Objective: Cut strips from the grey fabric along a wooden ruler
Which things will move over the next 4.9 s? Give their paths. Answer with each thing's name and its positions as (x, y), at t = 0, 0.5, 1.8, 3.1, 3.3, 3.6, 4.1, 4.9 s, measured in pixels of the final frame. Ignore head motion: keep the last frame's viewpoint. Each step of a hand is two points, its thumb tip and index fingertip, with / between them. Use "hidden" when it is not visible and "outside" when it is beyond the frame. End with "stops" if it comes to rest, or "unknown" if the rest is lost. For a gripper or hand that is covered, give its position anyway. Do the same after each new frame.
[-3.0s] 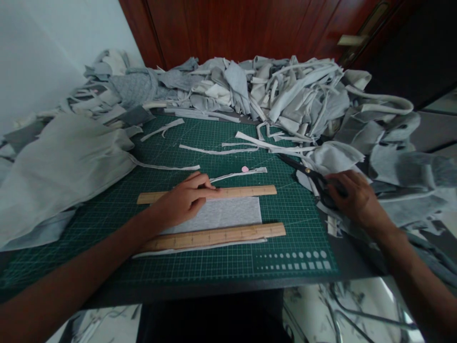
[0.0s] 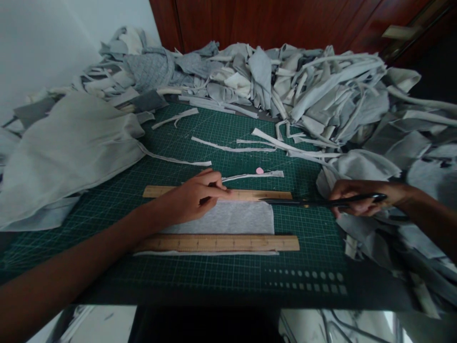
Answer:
black scissors: (321, 202) (317, 203) (311, 200) (306, 203) (304, 203) (304, 203) (303, 202) (293, 201)
left hand: (217, 194)/(236, 198) (217, 194)/(237, 198) (218, 195)/(237, 200) (229, 245)/(238, 199) (230, 246)/(237, 199) (229, 246)/(237, 199) (230, 248)/(237, 199) (232, 247)/(236, 187)
right hand: (353, 210)/(337, 219) (344, 210)/(334, 219) (335, 206)/(331, 210) (334, 207)/(327, 213) (333, 208)/(323, 215) (325, 208)/(326, 213) (323, 204)/(325, 213) (312, 207)/(312, 210)

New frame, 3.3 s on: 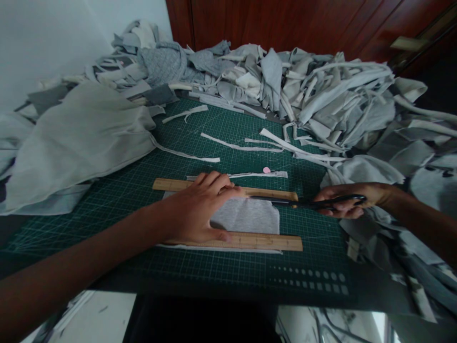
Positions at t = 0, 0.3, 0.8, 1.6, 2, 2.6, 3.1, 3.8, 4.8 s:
black scissors: (309, 203) (309, 203) (308, 203) (298, 201) (297, 203) (295, 206) (287, 205) stops
left hand: (237, 241)/(245, 196) (236, 240)/(245, 196) (237, 242)/(244, 195) (239, 241)/(244, 184) (237, 240)/(242, 185) (238, 242)/(246, 180) (238, 242)/(244, 178) (239, 243)/(245, 180) (218, 235)/(234, 172)
right hand: (338, 208)/(328, 216) (331, 209)/(330, 214) (328, 205)/(330, 214) (318, 207)/(317, 210) (317, 208)/(319, 213) (323, 211)/(323, 215) (309, 211)/(308, 215) (309, 218)/(306, 220) (309, 215)/(307, 217)

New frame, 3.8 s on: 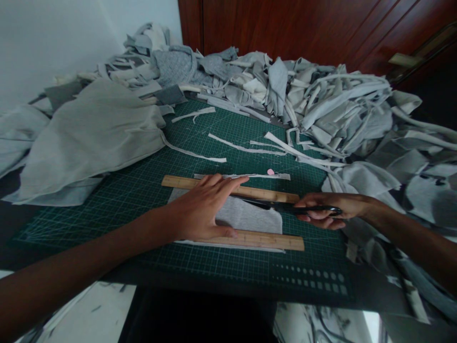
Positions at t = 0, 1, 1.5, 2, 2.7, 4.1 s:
black scissors: (286, 208) (288, 206) (287, 205) (285, 205) (276, 205) (266, 199)
wooden ruler: (239, 191) (238, 190) (232, 189) (228, 189) (228, 189) (221, 188)
grey fabric piece: (233, 213) (230, 213) (224, 212) (222, 213) stops
left hand: (245, 239)/(251, 179) (225, 231)/(242, 172) (196, 225)/(220, 185) (193, 225)/(221, 187) (196, 226)/(222, 189) (200, 227)/(221, 170)
right hand: (312, 218)/(308, 221) (312, 215)/(309, 217) (308, 214)/(305, 215) (303, 209)/(305, 215) (296, 214)/(297, 215) (283, 206)/(289, 206)

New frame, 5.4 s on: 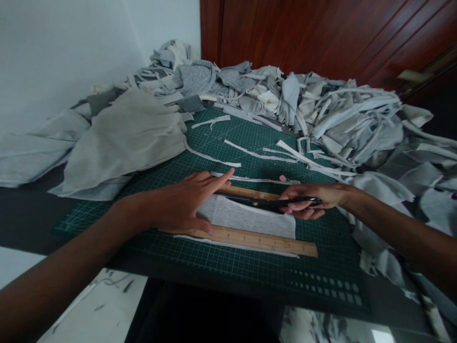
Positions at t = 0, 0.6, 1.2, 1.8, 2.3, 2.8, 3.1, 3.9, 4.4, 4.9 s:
black scissors: (268, 203) (266, 203) (264, 205) (256, 203) (255, 202) (251, 202) (244, 201) (300, 186) (311, 169) (329, 171)
left hand: (215, 227)/(233, 170) (211, 227)/(226, 172) (198, 222)/(211, 170) (199, 222)/(211, 170) (198, 222)/(212, 171) (198, 222)/(212, 170) (198, 222)/(211, 170) (196, 219)/(209, 169) (203, 200)/(215, 171) (204, 190)/(213, 167)
right hand: (286, 209)/(290, 212) (284, 209)/(290, 214) (281, 211)/(289, 214) (273, 212)/(283, 211) (271, 207)/(283, 208) (268, 207)/(279, 208) (262, 207)/(275, 204) (318, 208)/(309, 206) (322, 184)/(314, 175) (290, 201)/(282, 193)

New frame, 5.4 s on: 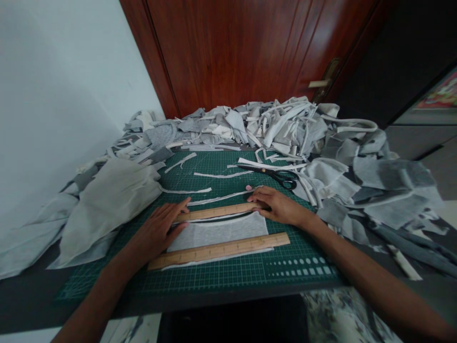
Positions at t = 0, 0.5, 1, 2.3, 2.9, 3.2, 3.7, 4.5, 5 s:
wooden ruler: (213, 212) (213, 208) (230, 180) (209, 236) (211, 235) (209, 234) (209, 234) (208, 234) (207, 245)
wooden ruler: (218, 251) (218, 251) (218, 251) (214, 250) (214, 250) (213, 249) (213, 250) (213, 251) (214, 265)
grey fabric piece: (218, 233) (218, 233) (218, 233) (218, 233) (218, 233) (218, 233) (218, 233) (220, 241) (223, 252)
left hand: (186, 222)/(190, 200) (184, 220)/(187, 197) (175, 216)/(168, 188) (223, 264)/(229, 241) (223, 261)/(230, 240) (223, 260)/(231, 239) (223, 259)/(231, 239) (226, 255)/(235, 241) (227, 273)/(236, 253)
right hand: (255, 210)/(247, 203) (257, 211)/(248, 202) (263, 196)/(255, 186) (246, 238)/(239, 227) (247, 237)/(242, 229) (246, 233)/(240, 224) (245, 233)/(239, 224) (243, 233)/(239, 223) (240, 247)/(241, 235)

